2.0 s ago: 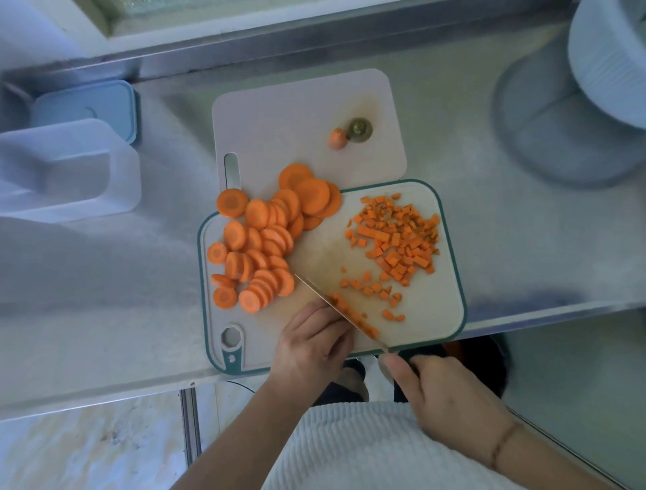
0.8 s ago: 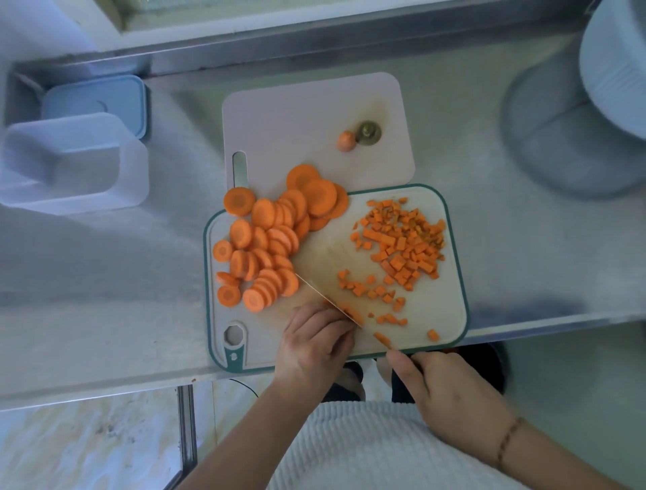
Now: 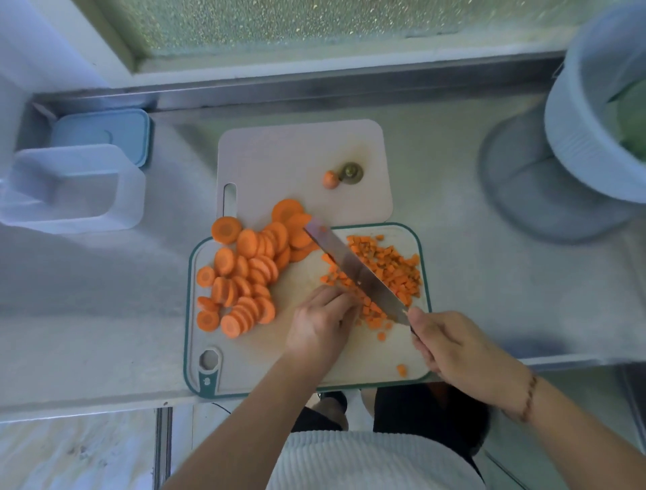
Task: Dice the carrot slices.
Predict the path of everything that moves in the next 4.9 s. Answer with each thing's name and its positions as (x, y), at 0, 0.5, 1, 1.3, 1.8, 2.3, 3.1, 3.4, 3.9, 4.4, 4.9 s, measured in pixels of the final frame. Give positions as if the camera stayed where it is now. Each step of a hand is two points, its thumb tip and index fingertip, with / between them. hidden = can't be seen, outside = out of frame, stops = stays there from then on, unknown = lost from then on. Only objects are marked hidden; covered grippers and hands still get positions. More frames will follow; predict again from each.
kitchen knife with black handle: (363, 277) (392, 302) (416, 297) (394, 275) (425, 248) (436, 235) (371, 302) (359, 336) (349, 330) (351, 350) (353, 359)
pile of diced carrot: (388, 271) (407, 264) (478, 277) (478, 277) (394, 266) (376, 277) stops
large round carrot slice: (299, 229) (299, 229) (299, 229) (299, 229) (299, 229) (309, 233) (341, 340) (334, 334) (332, 335) (333, 335) (329, 330)
left hand: (354, 299)/(353, 303) (358, 293)/(328, 300) (404, 303)/(398, 298) (404, 373)/(415, 373) (390, 319)/(397, 313) (318, 244)/(319, 208) (356, 355)/(347, 317) (335, 355)/(341, 337) (332, 348)/(331, 331) (333, 351)/(337, 337) (331, 349)/(331, 341)
right hand: (405, 301)/(436, 352) (427, 330)/(443, 318) (462, 340)/(455, 307) (447, 305)/(470, 316) (481, 286)/(487, 319) (497, 274)/(483, 316) (415, 331)/(447, 375) (391, 366)/(429, 403) (384, 368)/(417, 411) (396, 389)/(420, 435) (399, 400)/(429, 446)

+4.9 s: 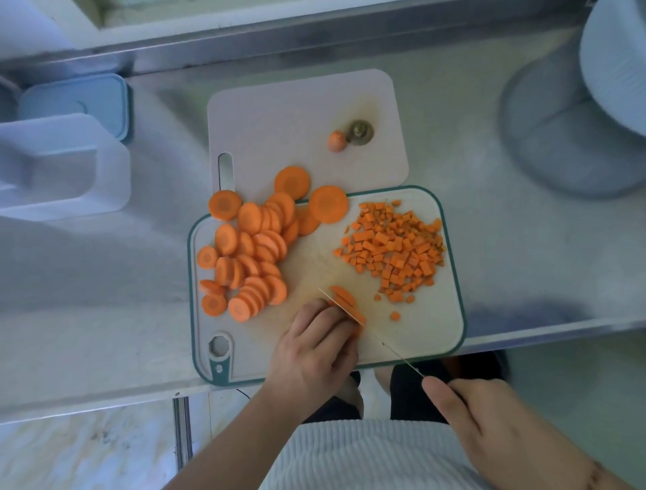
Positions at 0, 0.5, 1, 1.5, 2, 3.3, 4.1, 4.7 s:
kitchen knife with black handle: (378, 337) (373, 336) (353, 333) (362, 329) (338, 294) (354, 334) (407, 336) (435, 332)
left hand: (349, 327)/(349, 319) (348, 328)/(345, 324) (347, 328)/(346, 320) (349, 320)/(349, 315) (347, 315)/(347, 309) (328, 316)/(331, 315) (325, 312)/(324, 293) (326, 318)/(353, 274)
right hand: (435, 380)/(467, 425) (428, 374)/(452, 423) (400, 379)/(422, 408) (404, 367)/(424, 421) (385, 341)/(406, 387) (402, 381)/(433, 437) (484, 410)/(488, 454) (492, 383)/(519, 442)

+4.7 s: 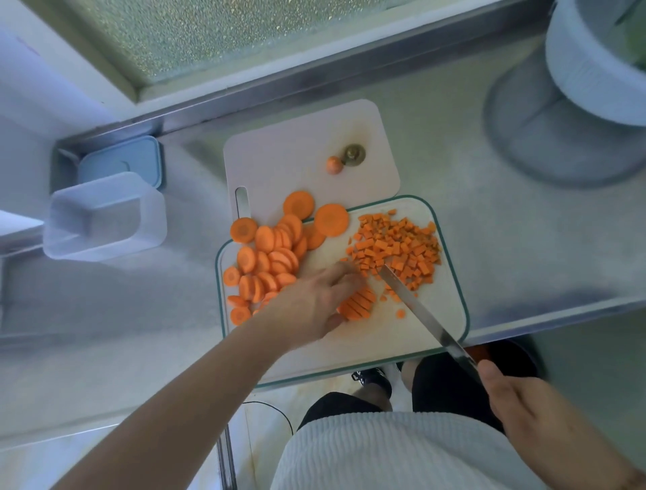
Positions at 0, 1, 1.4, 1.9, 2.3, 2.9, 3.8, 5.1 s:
kitchen knife with black handle: (431, 322) (377, 303) (364, 306) (375, 324) (366, 308) (356, 319) (368, 289) (364, 310)
large round carrot slice: (356, 302) (357, 308) (358, 315) (361, 312) (362, 312) (360, 315) (366, 310) (359, 307)
left hand: (339, 321)/(359, 280) (371, 331)/(344, 298) (373, 325)/(346, 295) (360, 322)/(358, 310) (359, 323)/(354, 315) (357, 322)/(357, 312) (365, 314)/(361, 310) (358, 319)/(359, 314)
right hand: (481, 360)/(518, 416) (422, 336)/(450, 385) (407, 337)/(440, 383) (430, 358)/(457, 407) (403, 338)/(432, 384) (397, 350)/(421, 391) (404, 317)/(438, 363) (404, 339)/(436, 386)

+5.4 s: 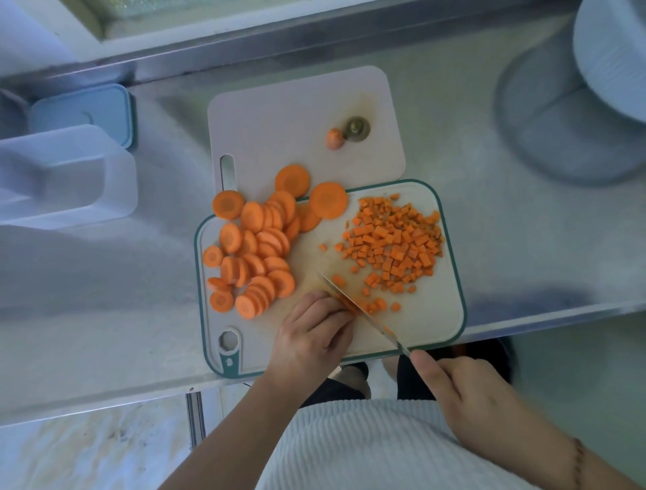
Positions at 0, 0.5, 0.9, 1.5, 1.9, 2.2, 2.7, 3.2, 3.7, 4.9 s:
kitchen knife with black handle: (369, 319) (359, 301) (357, 316) (365, 291) (365, 315) (364, 298) (384, 281) (420, 274) (411, 276) (388, 258)
pile of diced carrot: (394, 242) (394, 242) (394, 242) (394, 242) (394, 242) (390, 245) (398, 234) (408, 222) (407, 226) (392, 222)
large round carrot slice: (328, 199) (328, 199) (328, 199) (328, 199) (328, 199) (328, 199) (328, 199) (328, 199) hidden (325, 307)
left hand: (345, 312)/(347, 311) (340, 315)/(340, 314) (340, 313)/(342, 313) (337, 309)/(337, 309) (301, 306)/(314, 305) (286, 326)/(304, 329) (329, 292)/(325, 287) (408, 242)/(374, 250) (373, 196)/(363, 195) (308, 310)/(314, 291)
right hand: (420, 355)/(455, 405) (404, 338)/(438, 381) (406, 358)/(436, 406) (409, 326)/(442, 372) (413, 346)/(448, 392) (406, 318)/(446, 362) (445, 309)/(469, 321) (441, 282)/(483, 289) (494, 309)/(460, 270) (430, 260)/(479, 269)

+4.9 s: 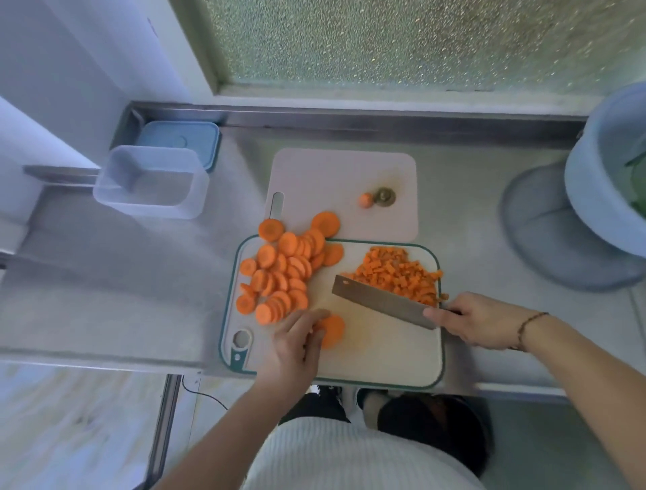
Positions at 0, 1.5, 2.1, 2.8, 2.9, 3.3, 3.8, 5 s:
kitchen knife with black handle: (388, 302) (398, 313) (417, 326) (384, 320) (379, 325) (369, 327) (365, 332) (343, 330)
large round carrot slice: (328, 329) (353, 329) (356, 332) (358, 335) (357, 339) (351, 331) (353, 328) (347, 325)
left hand: (314, 329)/(322, 315) (317, 305)/(329, 299) (417, 315)/(415, 302) (360, 343)/(359, 330) (366, 346)/(359, 325) (357, 338)/(347, 317) (352, 337)/(349, 324) (340, 338)/(342, 331)
right hand: (420, 311)/(457, 329) (429, 351)/(462, 376) (417, 344)/(454, 363) (419, 355)/(448, 396) (413, 355)/(444, 395) (400, 364)/(430, 404) (396, 359)/(420, 405) (371, 364)/(387, 405)

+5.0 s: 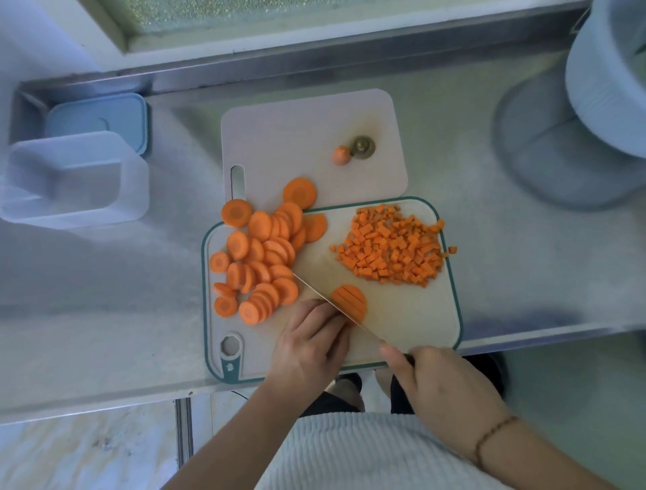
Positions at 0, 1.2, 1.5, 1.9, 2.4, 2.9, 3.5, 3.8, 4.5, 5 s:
kitchen knife with black handle: (345, 314) (358, 343) (353, 340) (372, 333) (424, 327) (404, 332) (378, 333) (373, 332) (360, 332) (370, 309)
large round carrot slice: (348, 304) (346, 306) (346, 306) (349, 305) (352, 309) (342, 311) (357, 318) (355, 314) (353, 319) (370, 323)
left hand: (342, 320)/(344, 311) (328, 332)/(328, 330) (326, 332)/(327, 332) (327, 329)/(330, 326) (347, 323)/(363, 304) (349, 320)/(350, 310) (360, 330)/(359, 327) (362, 325)/(362, 324) (355, 330)/(355, 331) (366, 334)/(359, 325)
right hand: (385, 349)/(410, 386) (419, 397)/(444, 432) (418, 389)/(434, 419) (431, 368)/(463, 413) (479, 384)/(510, 424) (460, 373)/(490, 422) (436, 378)/(444, 419) (431, 373)/(432, 405) (412, 370)/(419, 400) (412, 344)/(440, 390)

